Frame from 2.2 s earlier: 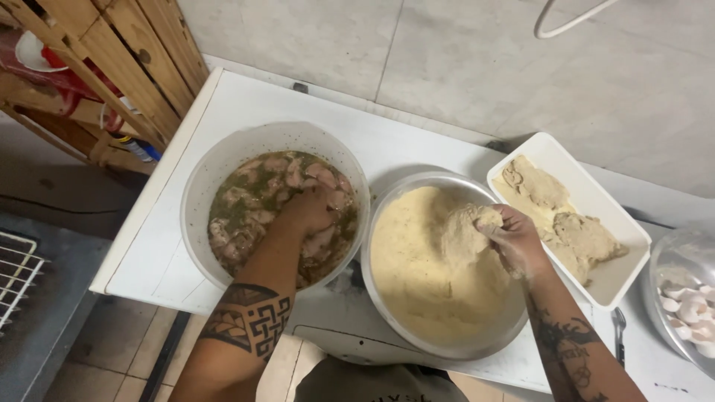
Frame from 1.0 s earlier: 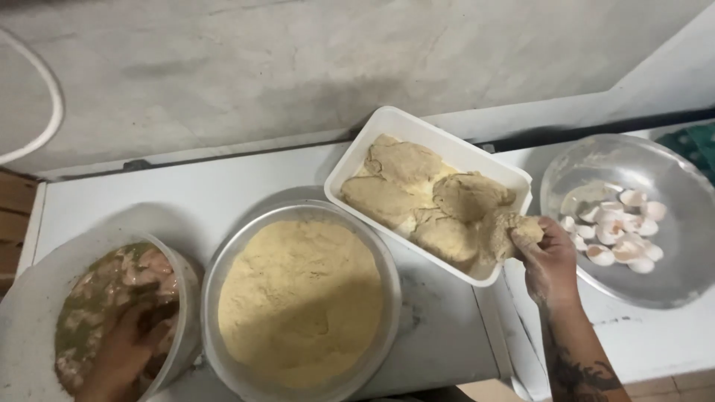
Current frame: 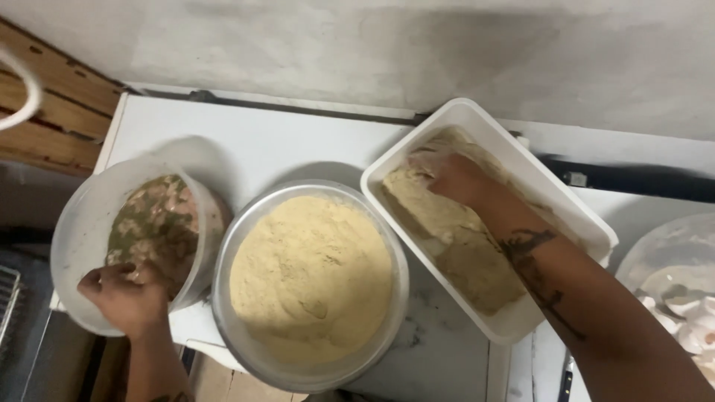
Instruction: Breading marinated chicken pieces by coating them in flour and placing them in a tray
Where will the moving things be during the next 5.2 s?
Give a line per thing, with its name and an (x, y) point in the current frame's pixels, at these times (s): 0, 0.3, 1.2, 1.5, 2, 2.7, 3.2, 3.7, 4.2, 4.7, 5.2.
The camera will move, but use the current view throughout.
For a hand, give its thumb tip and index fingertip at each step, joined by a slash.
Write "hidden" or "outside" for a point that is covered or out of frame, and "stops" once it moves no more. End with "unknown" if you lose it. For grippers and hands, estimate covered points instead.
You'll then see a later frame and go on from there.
left hand: (139, 264)/(133, 271) (140, 265)/(128, 268) (162, 291)/(179, 249) (162, 266)/(172, 257) (146, 302)/(146, 263) (98, 277)/(103, 240) (161, 308)/(164, 283) (150, 277)/(155, 280) (173, 297)/(185, 286) (107, 250)/(111, 230) (100, 231)/(110, 234)
right hand: (433, 181)/(407, 159) (439, 210)/(421, 192) (400, 285)/(394, 277) (400, 293)/(395, 283) (402, 288)/(392, 282) (397, 293)/(389, 285) (397, 293)/(389, 286) (397, 295)/(384, 288) (396, 294)/(386, 286) (397, 295)/(383, 287) (391, 294)/(380, 285)

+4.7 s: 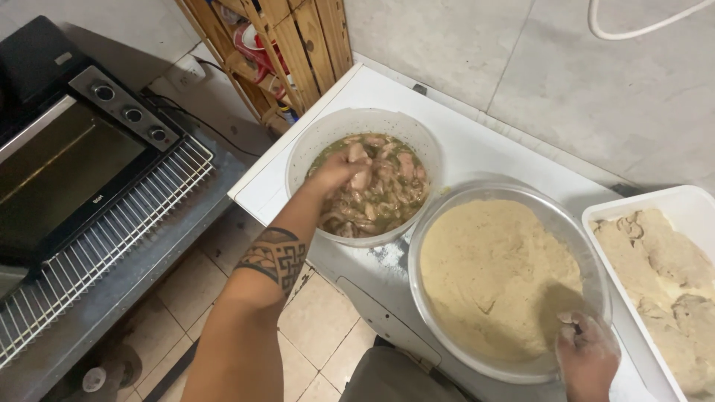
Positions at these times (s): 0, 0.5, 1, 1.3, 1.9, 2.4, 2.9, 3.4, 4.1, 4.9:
marinated chicken fillet: (359, 166) (368, 161) (482, 203) (505, 280) (490, 252) (490, 252) hidden hidden hidden hidden
left hand: (371, 165)/(362, 153) (373, 148)/(375, 154) (495, 197)/(494, 197) (522, 262)/(508, 237) (426, 189)/(420, 187) (427, 190)/(416, 182) (421, 179)/(408, 174) (364, 194)/(349, 184) (359, 184)/(343, 186) (360, 190)/(345, 193)
right hand: (574, 332)/(564, 318) (569, 329)/(560, 315) (563, 322)/(560, 315) (564, 323)/(560, 316) (434, 279)/(453, 229) (489, 263)/(494, 241) (519, 282)/(512, 238) (504, 252)/(528, 215) (498, 225)/(503, 197) (472, 253)/(491, 209)

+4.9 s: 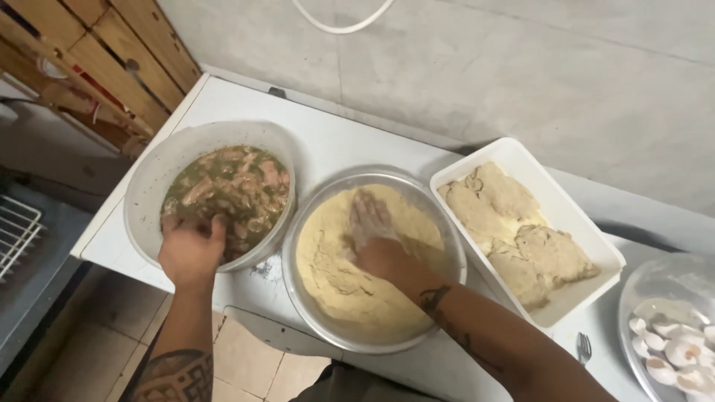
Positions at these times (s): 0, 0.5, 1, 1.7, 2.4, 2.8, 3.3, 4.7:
right hand: (345, 253)/(353, 206) (348, 264)/(354, 221) (315, 286)/(308, 230) (353, 218)/(366, 209) (334, 300)/(324, 268) (374, 247)/(383, 236) (345, 250)/(355, 206) (346, 264)/(349, 217)

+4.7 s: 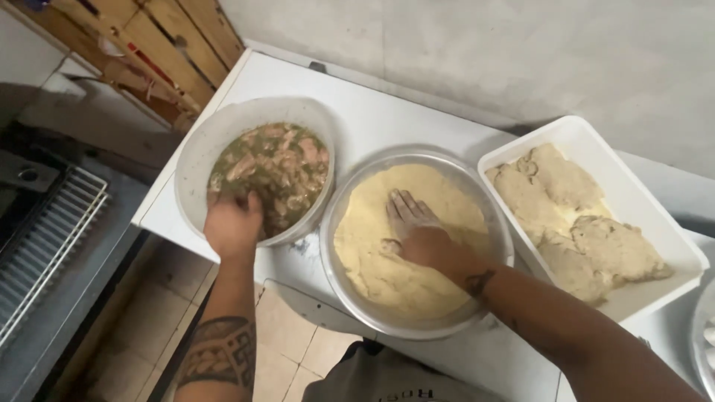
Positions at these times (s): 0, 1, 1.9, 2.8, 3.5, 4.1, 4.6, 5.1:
right hand: (383, 252)/(388, 204) (385, 261)/(384, 213) (396, 232)/(414, 214) (424, 256)/(420, 202) (397, 219)/(410, 201) (390, 227)/(396, 196) (371, 222)/(390, 180) (370, 234)/(388, 193)

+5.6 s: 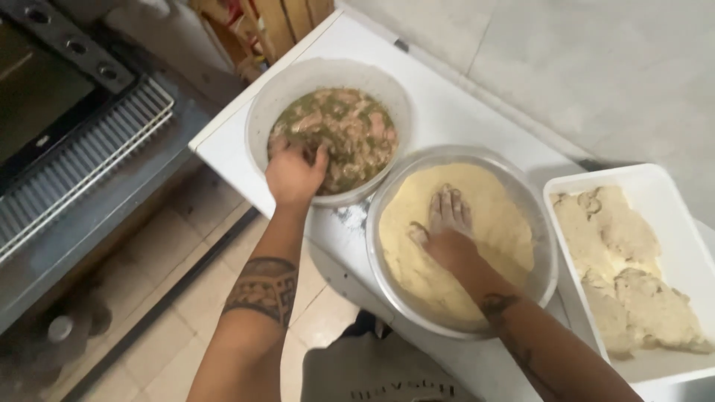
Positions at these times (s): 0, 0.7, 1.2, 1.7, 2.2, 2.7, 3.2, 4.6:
marinated chicken fillet: hidden hidden hidden hidden (456, 225) (450, 227) (483, 217) hidden
left hand: (323, 151)/(307, 161) (320, 156)/(304, 160) (320, 157)/(304, 164) (320, 156)/(304, 164) (318, 156)/(303, 162) (317, 157)/(302, 166) (318, 156)/(303, 167) (333, 173)/(319, 174)
right hand: (412, 232)/(438, 193) (422, 231)/(449, 195) (413, 243)/(435, 204) (450, 215)/(465, 213) (444, 216)/(472, 206) (457, 221)/(470, 203) (480, 222)/(487, 209) (492, 274)/(492, 264)

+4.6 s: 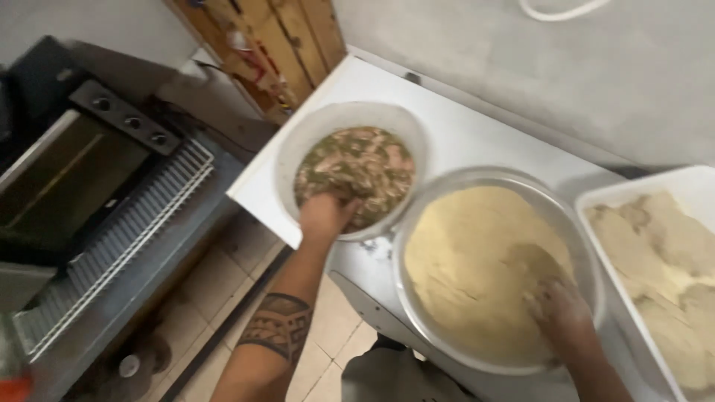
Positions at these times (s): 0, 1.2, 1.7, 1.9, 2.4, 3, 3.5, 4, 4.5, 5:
small marinated chicken piece: hidden (342, 166) (333, 162) (337, 168) (446, 215) (492, 247) (492, 247) hidden hidden hidden
left hand: (360, 201)/(347, 203) (343, 149)/(356, 142) (339, 147)/(342, 149) (325, 165)/(347, 143) (455, 203)/(460, 195) (427, 173)/(439, 166) (388, 161)/(391, 161) (391, 167)/(393, 167) (388, 170)/(397, 169) (394, 168)/(395, 168)
right hand: (532, 296)/(532, 285) (548, 320)/(560, 318) (547, 322)/(559, 313) (544, 318)/(556, 310) (529, 310)/(543, 298) (482, 299)/(516, 293) (489, 261)/(518, 249) (543, 245)/(546, 221) (435, 304)/(470, 276) (508, 238)/(538, 229)

